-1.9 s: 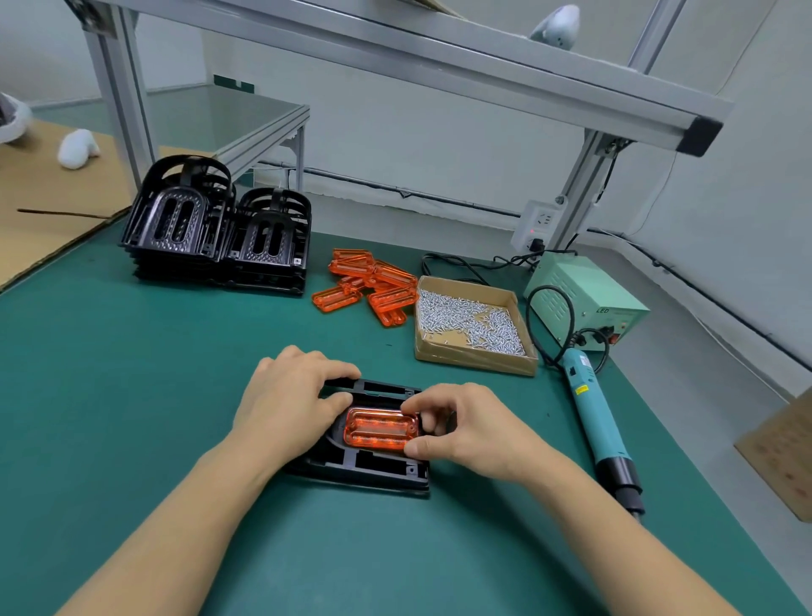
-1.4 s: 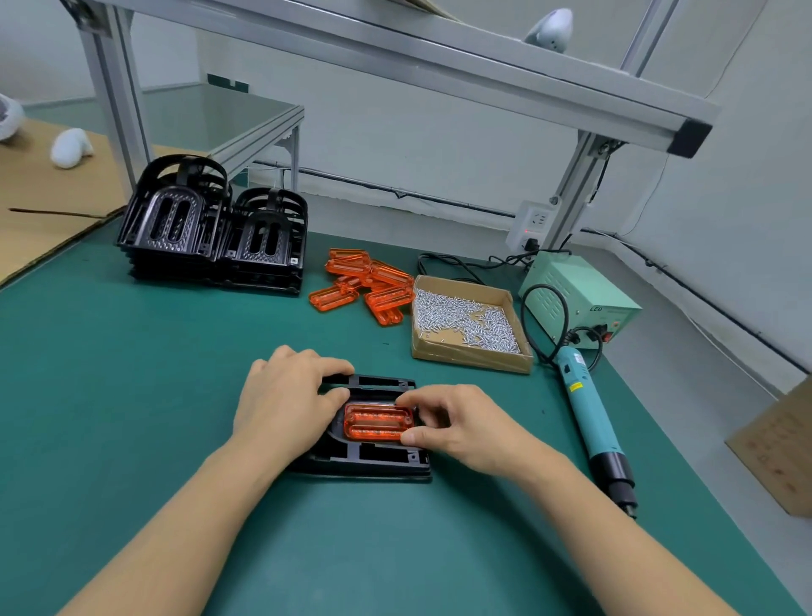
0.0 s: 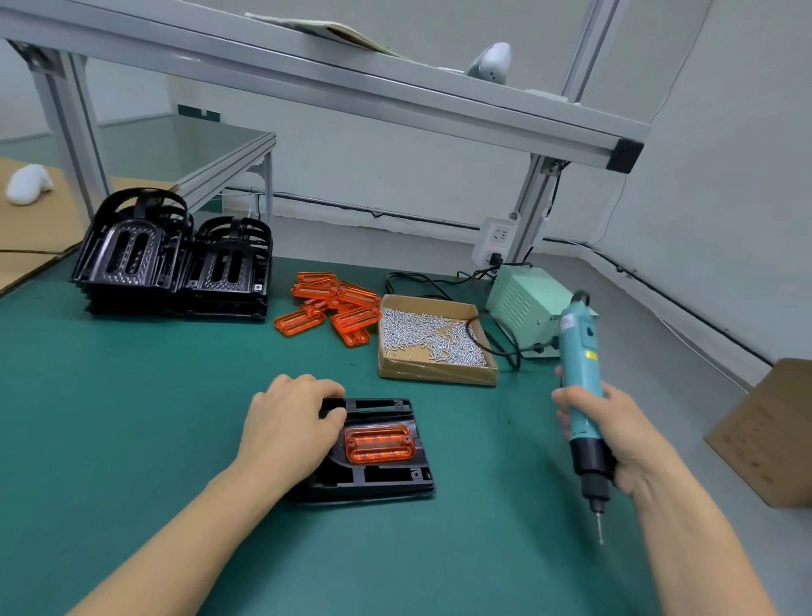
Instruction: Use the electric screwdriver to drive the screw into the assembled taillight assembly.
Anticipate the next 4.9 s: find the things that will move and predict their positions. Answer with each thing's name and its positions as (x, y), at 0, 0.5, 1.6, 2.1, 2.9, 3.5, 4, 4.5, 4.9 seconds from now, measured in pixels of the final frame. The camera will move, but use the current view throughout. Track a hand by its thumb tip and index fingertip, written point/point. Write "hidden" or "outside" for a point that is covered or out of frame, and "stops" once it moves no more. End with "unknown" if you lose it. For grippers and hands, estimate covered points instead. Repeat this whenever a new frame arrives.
black plastic base: (359, 451) (383, 449) (383, 449) (383, 449) (383, 449) (381, 456) stops
orange reflector: (379, 445) (379, 445) (379, 445) (379, 445) (379, 445) (405, 438) (410, 443) stops
teal electric screwdriver: (585, 400) (646, 337) (615, 347) (590, 313) (582, 316) (561, 319) (520, 315) (485, 307) (495, 313)
small silver screw: hidden hidden hidden (401, 384) (406, 389) (435, 426) (427, 435) (425, 434) hidden
left hand: (340, 393)/(347, 377) (404, 332)/(412, 335) (436, 339)/(435, 340) (399, 396)/(407, 388) (405, 394)/(410, 388) (408, 434)/(430, 434) (401, 442)/(432, 450) stops
right hand: (549, 396)/(552, 384) (583, 313)/(611, 297) (567, 325)/(588, 322) (561, 284)/(576, 284) (540, 290)/(556, 282) (511, 311)/(524, 298) (467, 318)/(481, 303) (429, 326)/(437, 302) (437, 332)/(448, 314)

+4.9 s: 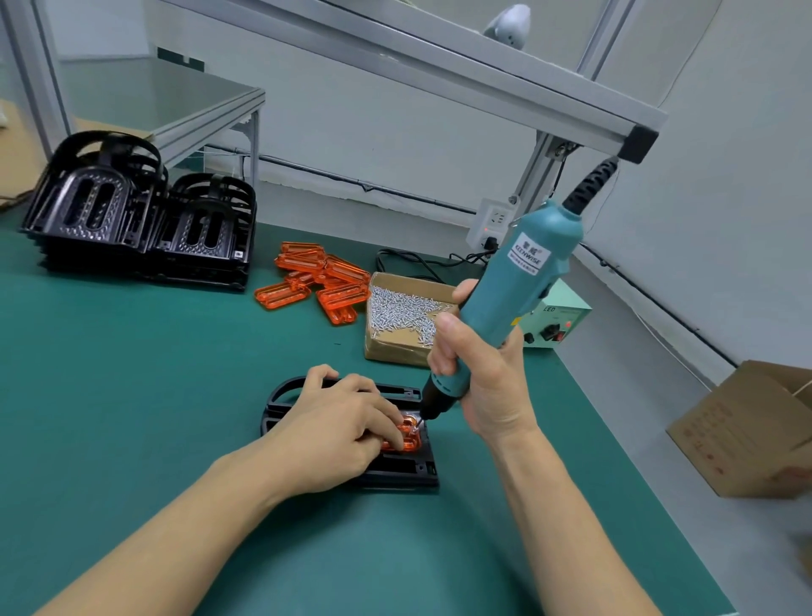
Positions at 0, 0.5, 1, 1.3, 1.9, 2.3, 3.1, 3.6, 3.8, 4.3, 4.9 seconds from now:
teal electric screwdriver: (505, 302) (528, 303) (592, 349) (598, 350) (585, 350) (588, 351) (575, 321) (566, 320) (564, 326) (554, 334) (542, 348)
left hand: (383, 430)/(413, 442) (384, 431)/(413, 443) (401, 375)/(420, 382) (415, 320)/(418, 323) (415, 336)/(413, 343) (421, 310)/(423, 314) (363, 381)/(375, 377) (367, 385)/(378, 376) (367, 390)/(376, 381) (363, 394)/(373, 381) (359, 387)/(370, 374)
right hand: (434, 317)/(447, 299) (456, 309)/(476, 282) (549, 321)/(564, 317) (550, 322)/(566, 317) (537, 323)/(555, 317) (542, 324)/(557, 317) (552, 285)/(558, 278) (539, 289)/(546, 280) (533, 294)/(541, 285) (521, 303)/(529, 290) (520, 310)/(531, 307)

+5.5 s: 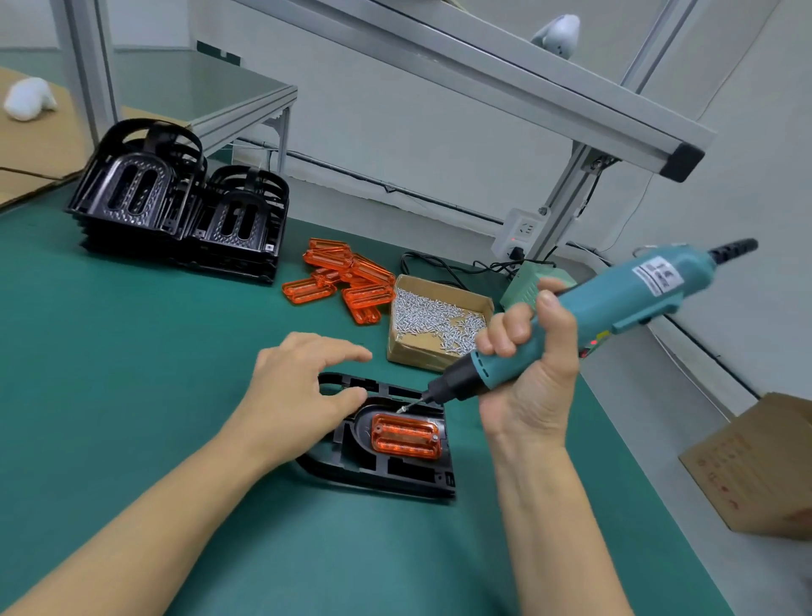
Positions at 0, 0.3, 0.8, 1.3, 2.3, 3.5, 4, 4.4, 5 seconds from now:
teal electric screwdriver: (577, 319) (518, 307) (464, 300) (449, 315) (558, 324) (564, 269) (564, 283) (570, 296) (489, 304)
small silver screw: (401, 410) (386, 420) (379, 424) (365, 440) hidden (378, 354) (379, 356) (384, 361) (383, 422)
left hand: (364, 384)/(379, 347) (363, 403)/(379, 374) (361, 403)/(378, 375) (360, 405)/(376, 379) (403, 407)/(421, 386) (375, 352)/(383, 351) (374, 357)/(383, 355) (378, 355)/(394, 351) (362, 399)/(370, 372)
right hand: (530, 295)/(539, 286) (468, 289)/(478, 278) (429, 292)/(436, 280) (416, 301)/(420, 286) (535, 287)/(539, 283) (569, 250)/(572, 243) (557, 261)/(562, 249) (568, 265)/(570, 261) (448, 296)/(455, 281)

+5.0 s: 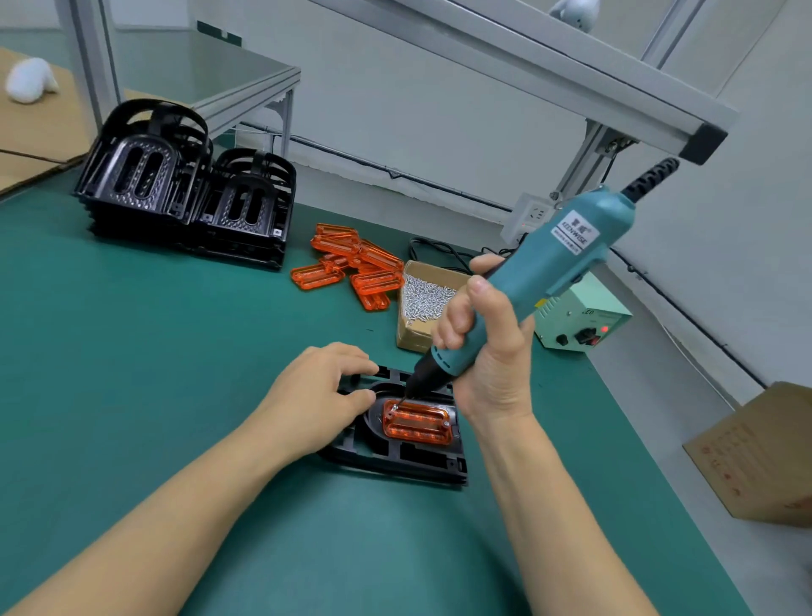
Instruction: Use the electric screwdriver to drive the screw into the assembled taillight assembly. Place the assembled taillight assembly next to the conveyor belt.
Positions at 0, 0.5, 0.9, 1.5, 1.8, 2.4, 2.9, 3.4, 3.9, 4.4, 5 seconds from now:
black plastic base: (388, 425) (388, 426) (388, 426) (389, 425) (392, 422) (394, 423) (394, 423) (396, 425) (387, 425) (376, 417) (217, 342)
orange reflector: (417, 423) (417, 423) (417, 423) (417, 423) (417, 423) (417, 423) (417, 423) (417, 423) (417, 424) (408, 420) (241, 357)
teal electric screwdriver: (527, 283) (488, 275) (490, 279) (611, 275) (722, 330) (630, 455) (615, 452) (615, 441) stops
left hand: (374, 385)/(381, 358) (373, 385)/(380, 358) (372, 385)/(379, 358) (366, 381)/(380, 357) (364, 380)/(380, 359) (363, 379)/(380, 361) (366, 377)/(382, 359) (388, 385)/(387, 348) (368, 478)/(357, 362) (330, 423)/(340, 358) (210, 338)/(104, 272)
right hand: (463, 281)/(471, 265) (422, 286)/(423, 267) (423, 289)/(431, 282) (523, 258)/(535, 256) (675, 290)/(664, 309) (581, 412)/(611, 441) (562, 408)/(600, 434) (563, 391)/(606, 375) (407, 390)/(408, 334) (396, 377)/(383, 347) (254, 309)/(259, 282)

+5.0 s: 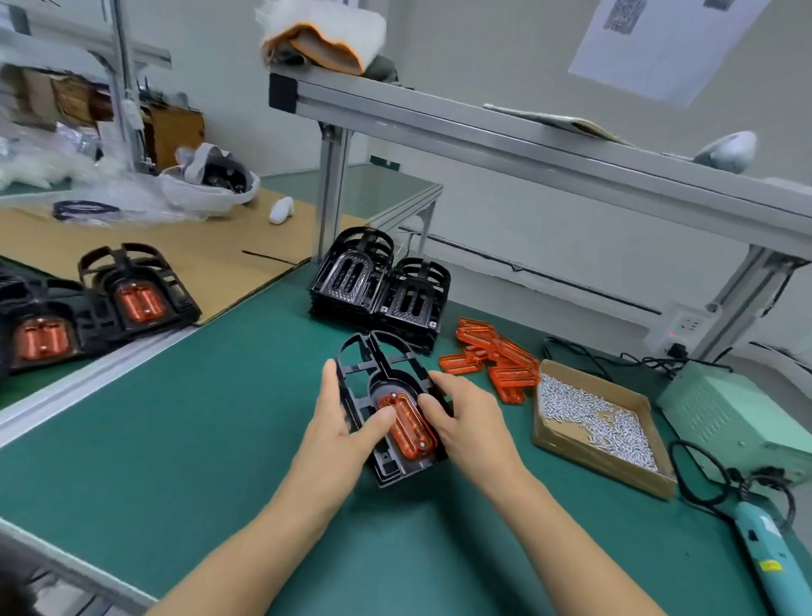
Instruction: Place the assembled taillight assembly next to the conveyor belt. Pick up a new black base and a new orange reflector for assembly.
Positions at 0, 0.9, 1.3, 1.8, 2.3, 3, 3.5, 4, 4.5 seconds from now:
black plastic base: (393, 409) (135, 310) (35, 314) (36, 319) (50, 326) stops
orange reflector: (407, 424) (137, 324) (30, 323) (28, 329) (50, 331) (30, 328) (30, 328) (30, 328) hidden
left hand: (394, 406)/(333, 348) (91, 304)/(39, 270) outside outside outside (136, 293)/(101, 261) (284, 304)/(267, 274) (328, 281)/(313, 262) (332, 268)/(337, 273)
right hand: (420, 387)/(423, 365) (174, 320)/(150, 295) (63, 320)/(63, 271) (56, 322)/(60, 284) (83, 334)/(71, 301) (199, 333)/(205, 300) (325, 316)/(336, 285) (357, 306)/(371, 279) (354, 300)/(371, 281)

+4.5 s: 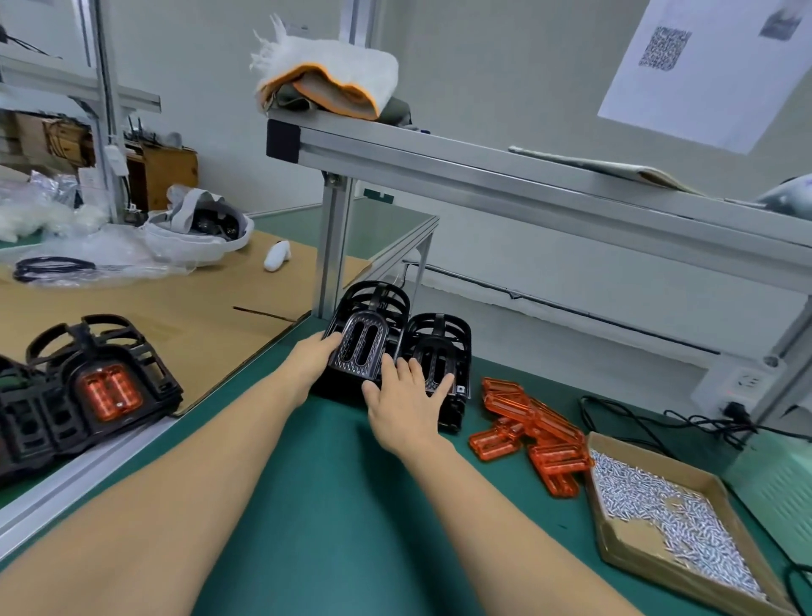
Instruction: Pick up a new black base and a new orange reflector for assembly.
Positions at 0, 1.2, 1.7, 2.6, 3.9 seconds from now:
black plastic base: (367, 333) (350, 344) (477, 467) (552, 611) outside
black plastic base: (435, 357) (460, 418) (435, 405) stops
orange reflector: (560, 457) (560, 457) (560, 457) (560, 457) (569, 482)
left hand: (343, 334)/(347, 338) (300, 355)/(304, 353) (433, 474)/(466, 465) (528, 573)/(515, 517) (529, 528)/(529, 499)
right hand: (370, 376)/(388, 348) (365, 397)/(383, 363) (510, 501)/(504, 454) outside (584, 483)/(574, 464)

